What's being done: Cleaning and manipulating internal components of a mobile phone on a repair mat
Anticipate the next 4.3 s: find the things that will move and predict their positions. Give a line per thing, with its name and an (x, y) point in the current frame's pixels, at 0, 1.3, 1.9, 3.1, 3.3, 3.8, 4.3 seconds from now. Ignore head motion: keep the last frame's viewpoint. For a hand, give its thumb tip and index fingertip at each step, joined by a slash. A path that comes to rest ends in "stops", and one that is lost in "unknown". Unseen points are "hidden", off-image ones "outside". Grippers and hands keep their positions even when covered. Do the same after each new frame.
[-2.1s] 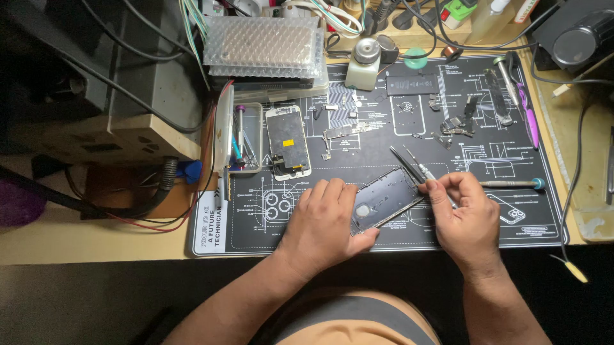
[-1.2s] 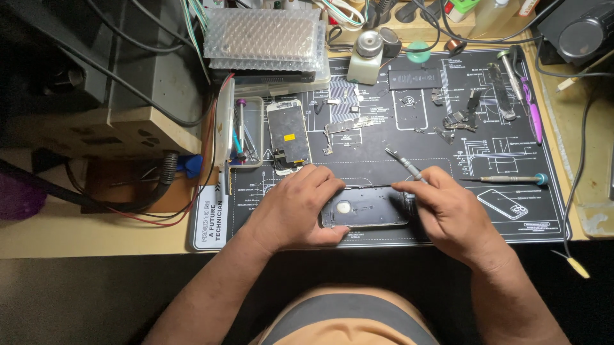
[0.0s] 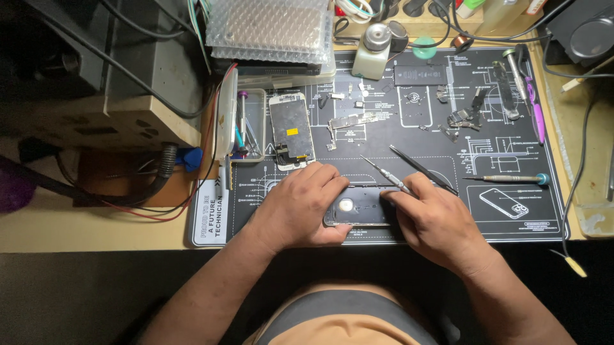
phone rear housing: (366, 206) (367, 203) (377, 186) stops
silver precision screwdriver: (392, 178) (424, 167) (418, 176) (390, 194) stops
left hand: (349, 228)/(344, 184) (346, 221)/(348, 173) (372, 222)/(349, 172) (373, 217)/(349, 182) (372, 217)/(350, 179) (372, 217)/(349, 183) (374, 217)/(350, 175)
right hand: (400, 203)/(390, 201) (416, 203)/(405, 185) (423, 194)/(423, 180) (397, 200)/(395, 193) stops

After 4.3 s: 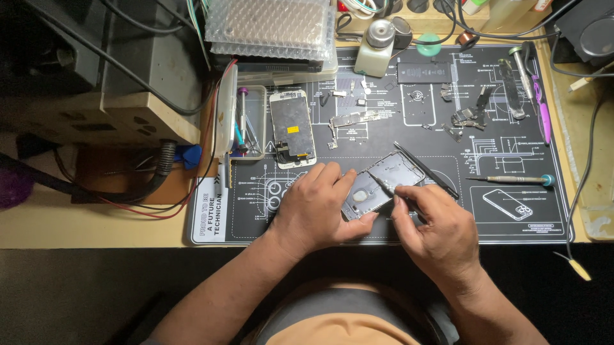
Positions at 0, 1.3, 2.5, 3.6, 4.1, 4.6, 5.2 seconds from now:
phone rear housing: (381, 186) (380, 186) (380, 186) (372, 202) stops
silver precision screwdriver: (392, 195) (389, 194) (389, 194) (407, 168) (445, 158) (415, 164) (423, 169)
black tweezers: (426, 169) (426, 169) (426, 169) (426, 169) (454, 148) stops
left hand: (376, 218)/(352, 174) (376, 216)/(349, 189) (373, 217)/(351, 185) (369, 198)/(363, 156) (362, 164)/(377, 135) (368, 156)/(379, 133) (361, 167)/(375, 148)
right hand: (399, 197)/(395, 195) (384, 204)/(406, 207) (391, 207)/(409, 205) (407, 176)/(417, 175) (443, 161)/(454, 165) (413, 168)/(424, 169) (420, 173)/(431, 173)

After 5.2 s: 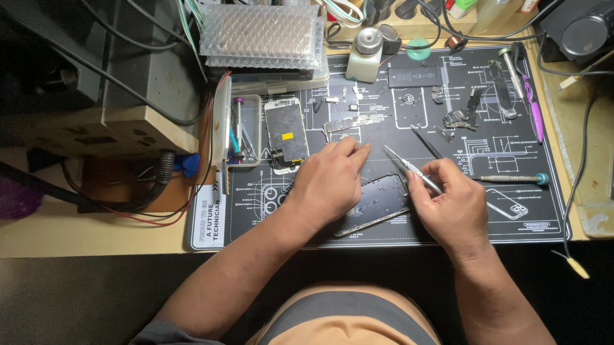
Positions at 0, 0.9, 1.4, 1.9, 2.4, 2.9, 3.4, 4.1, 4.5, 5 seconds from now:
silver precision screwdriver: (414, 171) (390, 206) (390, 205) (386, 204) (391, 204) (390, 204) (391, 204) (403, 209) (411, 176) (412, 167)
left hand: (354, 171)/(367, 152) (373, 229)/(346, 205) (374, 229)/(347, 202) (380, 228)/(347, 204) (375, 227)/(347, 207) (373, 230)/(347, 207) (372, 228)/(348, 207) (379, 232)/(350, 199) (361, 178)/(360, 153) (365, 160)/(383, 138)
right hand: (412, 175)/(422, 175) (401, 219)/(399, 208) (397, 214)/(397, 206) (388, 215)/(392, 204) (389, 213)/(410, 222) (393, 220)/(408, 212) (397, 213)/(414, 230) (404, 220)/(414, 221) (410, 184)/(421, 182) (410, 170)/(417, 169)

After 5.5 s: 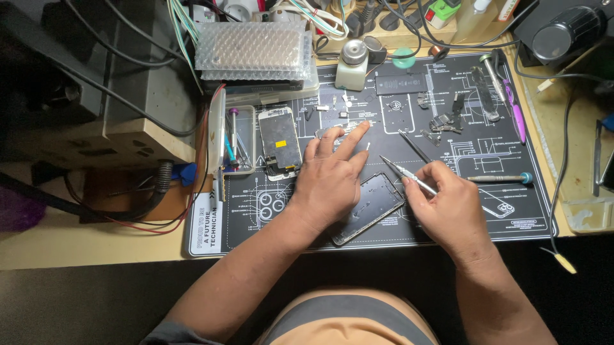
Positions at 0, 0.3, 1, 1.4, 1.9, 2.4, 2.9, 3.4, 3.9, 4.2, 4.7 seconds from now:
phone rear housing: (365, 210) (365, 210) (344, 196) (344, 196) (351, 208) stops
silver precision screwdriver: (409, 176) (415, 180) (431, 176) (422, 180) (391, 201) (364, 215) (359, 216) stops
left hand: (351, 169)/(362, 158) (356, 192)/(356, 174) (373, 203)/(372, 207) (376, 230)/(319, 176) (360, 247)/(325, 185) (348, 247)/(326, 196) (347, 245)/(318, 192) (346, 242)/(318, 193) (347, 243)/(323, 195) (344, 242)/(321, 194) (344, 243)/(318, 194)
right hand: (408, 181)/(417, 183) (417, 186)/(424, 190) (428, 183)/(442, 186) (421, 188)/(432, 190) (393, 212)/(400, 211) (370, 224)/(372, 217) (363, 223)/(365, 219) (364, 223)/(367, 222) (362, 224)/(364, 220) (360, 225)/(382, 230) (367, 219)/(387, 240)

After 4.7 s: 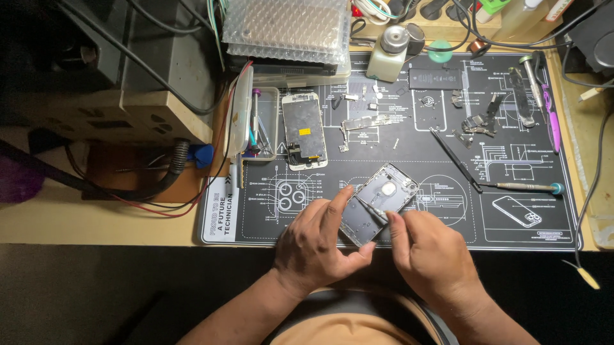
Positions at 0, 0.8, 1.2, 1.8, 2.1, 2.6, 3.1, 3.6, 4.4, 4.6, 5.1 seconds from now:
phone rear housing: (376, 204) (376, 205) (377, 205) (376, 205) (377, 204) (383, 211) (384, 213) stops
silver precision screwdriver: (382, 216) (381, 219) (384, 218) (384, 215) (388, 218) (428, 176) (440, 177) (448, 184) (403, 221) stops
left hand: (370, 242)/(348, 189) (370, 242)/(348, 187) (370, 243)/(349, 188) (370, 242)/(350, 190) (370, 244)/(351, 190) (383, 227)/(376, 180) (409, 171)/(416, 144) (387, 165)/(404, 144) (382, 251)/(358, 206) stops
right hand: (392, 218)/(411, 242) (389, 228)/(401, 243) (387, 230)/(401, 233) (396, 221)/(404, 238) (401, 226)/(411, 241) (439, 176)/(442, 194) (442, 171)/(446, 188) (458, 185)/(460, 202) (412, 232)/(411, 224) stops

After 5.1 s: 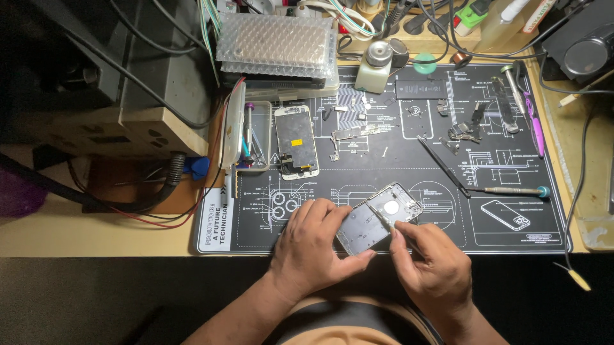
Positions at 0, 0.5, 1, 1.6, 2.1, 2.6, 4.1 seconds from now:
silver precision screwdriver: (390, 225) (389, 225) (387, 224) (390, 222) (389, 225) (390, 225) (433, 179)
left hand: (372, 254)/(348, 211) (372, 255)/(348, 212) (372, 254)/(348, 215) (373, 254)/(349, 215) (373, 255)/(349, 214) (373, 255)/(348, 217) (393, 183)/(400, 153)
right hand: (398, 235)/(396, 227) (397, 232)/(396, 228) (392, 230)/(406, 252) (385, 234)/(410, 235) (395, 234)/(412, 245) (399, 232)/(412, 252) (435, 180)/(441, 193)

